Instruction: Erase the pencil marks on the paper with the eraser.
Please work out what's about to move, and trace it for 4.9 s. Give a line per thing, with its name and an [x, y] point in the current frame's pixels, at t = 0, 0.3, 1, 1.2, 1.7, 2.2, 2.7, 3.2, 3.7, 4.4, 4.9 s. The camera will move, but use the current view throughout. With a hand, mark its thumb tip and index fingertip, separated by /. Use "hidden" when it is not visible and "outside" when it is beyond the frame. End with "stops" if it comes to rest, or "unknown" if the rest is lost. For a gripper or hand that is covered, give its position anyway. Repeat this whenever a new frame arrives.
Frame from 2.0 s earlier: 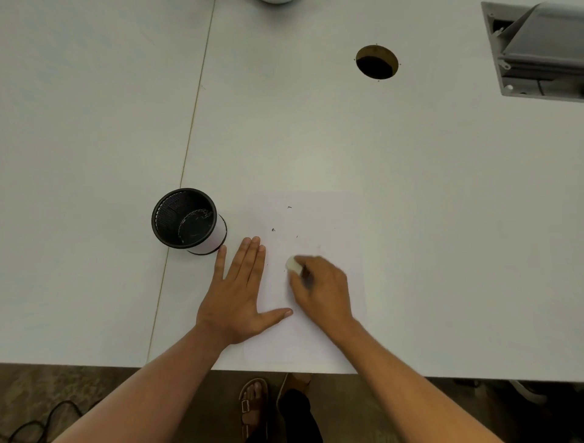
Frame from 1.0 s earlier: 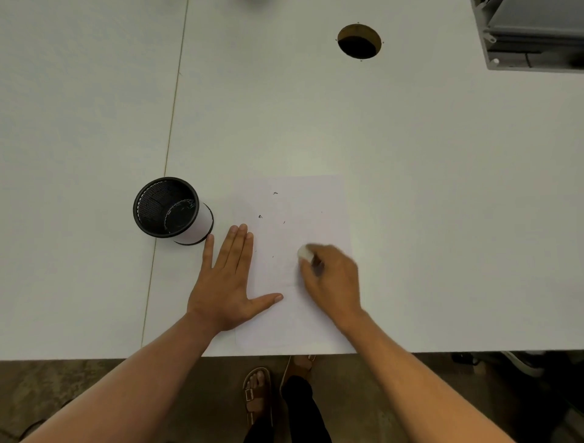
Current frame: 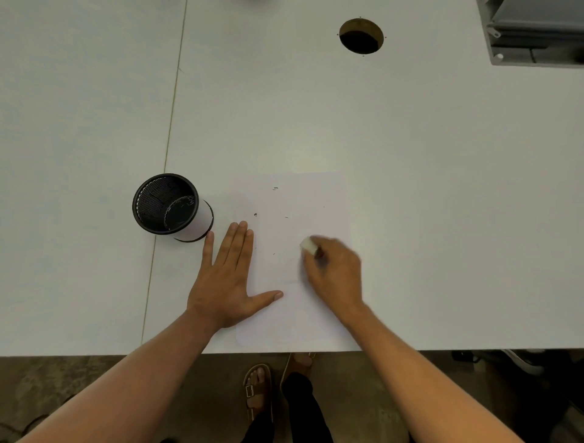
white eraser: [310, 246] [320, 231] [289, 265] [301, 240] [300, 236] [308, 229] [306, 228] [290, 249] [266, 282] [320, 258] [321, 269]
right hand: [308, 250]/[310, 241] [318, 234]/[320, 227] [286, 270]/[288, 257] [297, 242]/[298, 234] [296, 238]/[298, 231] [305, 231]/[307, 225] [303, 229]/[305, 221] [287, 253]/[289, 241] [262, 286]/[260, 272] [318, 262]/[320, 252] [317, 272]/[319, 261]

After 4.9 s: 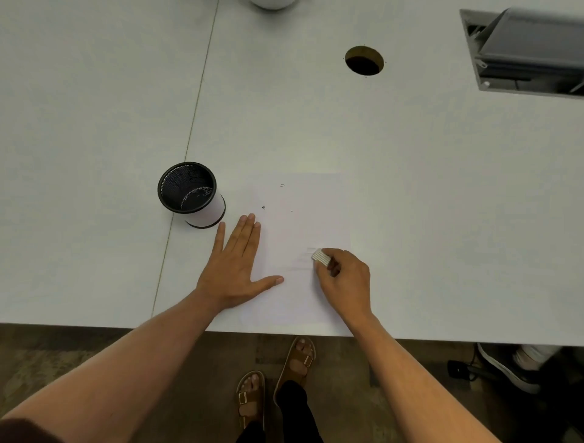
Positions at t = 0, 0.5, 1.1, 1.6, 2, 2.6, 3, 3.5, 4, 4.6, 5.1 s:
white eraser: [322, 258] [322, 259] [291, 277] [281, 278] [278, 281] [295, 259] [296, 252] [283, 262] [295, 279] [323, 270] [333, 258]
left hand: [281, 272]/[256, 222] [292, 294]/[270, 240] [289, 295]/[269, 242] [286, 288]/[269, 243] [283, 291]/[268, 242] [292, 294]/[269, 241] [292, 294]/[269, 241] [286, 291]/[269, 243] [292, 296]/[275, 243] [292, 296]/[286, 248] [292, 297]/[286, 248]
right hand: [318, 260]/[321, 251] [319, 259]/[323, 251] [288, 279]/[292, 269] [274, 278]/[280, 266] [274, 280]/[277, 271] [291, 259]/[297, 253] [291, 252]/[296, 249] [278, 263]/[282, 258] [291, 280]/[296, 270] [318, 273]/[322, 266] [329, 261]/[332, 255]

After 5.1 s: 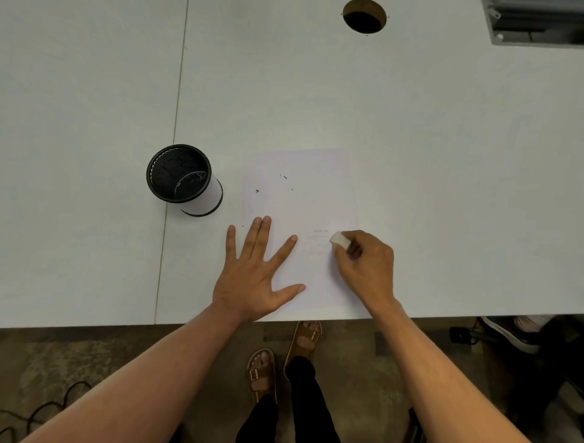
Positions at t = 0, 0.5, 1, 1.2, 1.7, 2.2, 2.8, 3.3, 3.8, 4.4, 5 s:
white eraser: [341, 240] [343, 240] [322, 260] [334, 235] [335, 226] [332, 217] [305, 252] [307, 258] [323, 258] [342, 224] [317, 236]
right hand: [337, 243]/[340, 237] [339, 242]/[341, 236] [318, 262]/[320, 252] [330, 237]/[332, 231] [331, 228]/[333, 224] [330, 218]/[332, 214] [302, 256]/[304, 244] [302, 261]/[305, 252] [315, 263]/[319, 251] [338, 226]/[342, 220] [314, 239]/[316, 231]

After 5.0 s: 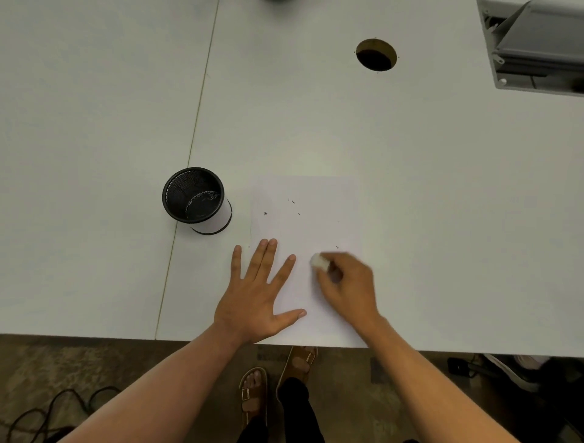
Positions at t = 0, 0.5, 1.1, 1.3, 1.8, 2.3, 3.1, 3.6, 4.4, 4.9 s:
white eraser: [320, 262] [322, 243] [303, 254] [319, 215] [320, 203] [305, 202] [305, 235] [319, 250] [287, 292] [308, 260]
left hand: [302, 308]/[289, 254] [301, 308]/[289, 254] [302, 308]/[289, 254] [301, 307]/[289, 254] [301, 307]/[288, 254] [301, 307]/[289, 253] [301, 306]/[290, 253] [301, 306]/[290, 255] [290, 309]/[273, 270] [292, 309]/[273, 269]
right hand: [317, 265]/[320, 257] [321, 245]/[322, 240] [301, 259]/[303, 249] [318, 216]/[320, 214] [320, 205]/[321, 203] [304, 202]/[305, 200] [302, 239]/[303, 231] [316, 254]/[317, 246] [284, 291]/[285, 278] [304, 262]/[305, 255]

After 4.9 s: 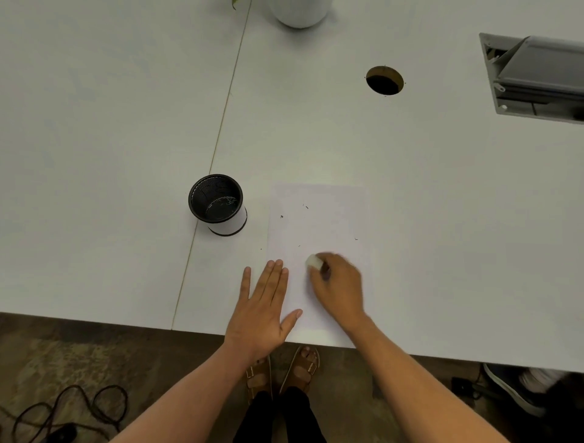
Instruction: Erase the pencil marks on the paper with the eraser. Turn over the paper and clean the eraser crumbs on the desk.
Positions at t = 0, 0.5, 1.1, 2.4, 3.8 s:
white eraser: [316, 262] [303, 252] [297, 264] [410, 259] [410, 259]
left hand: [299, 308]/[282, 271] [298, 308]/[283, 271] [298, 308]/[283, 270] [297, 309]/[281, 268] [372, 246]/[366, 211]
right hand: [312, 265]/[313, 258] [301, 254]/[303, 247] [296, 269]/[298, 259] [399, 266]/[422, 249] [363, 253]/[352, 240]

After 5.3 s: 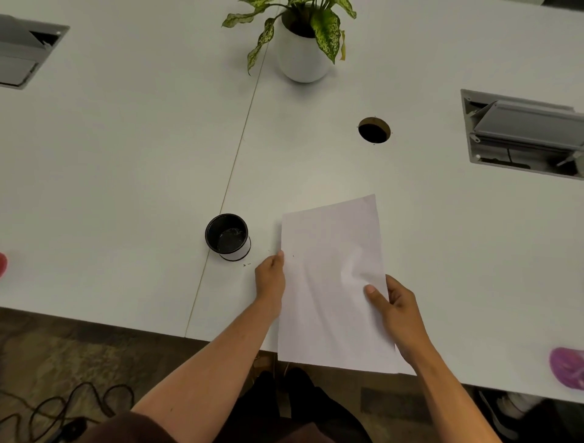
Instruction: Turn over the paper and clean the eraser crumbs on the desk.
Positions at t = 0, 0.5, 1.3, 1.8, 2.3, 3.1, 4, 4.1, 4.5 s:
white sheet of paper: [334, 287] [334, 284] [333, 241] [334, 205] stops
left hand: [279, 252]/[283, 264] [278, 249]/[287, 262] [296, 237]/[291, 227] [284, 214]/[280, 201] [288, 258]/[275, 235] [276, 292]/[270, 266] [253, 256]/[213, 230] [251, 254]/[212, 229] [238, 250]/[206, 229]
right hand: [370, 284]/[364, 276] [368, 284]/[363, 276] [365, 246]/[369, 246] [359, 207]/[366, 210] [371, 232]/[380, 223] [370, 276]/[366, 265] [268, 238]/[273, 214] [266, 233]/[270, 210] [256, 265]/[256, 240]

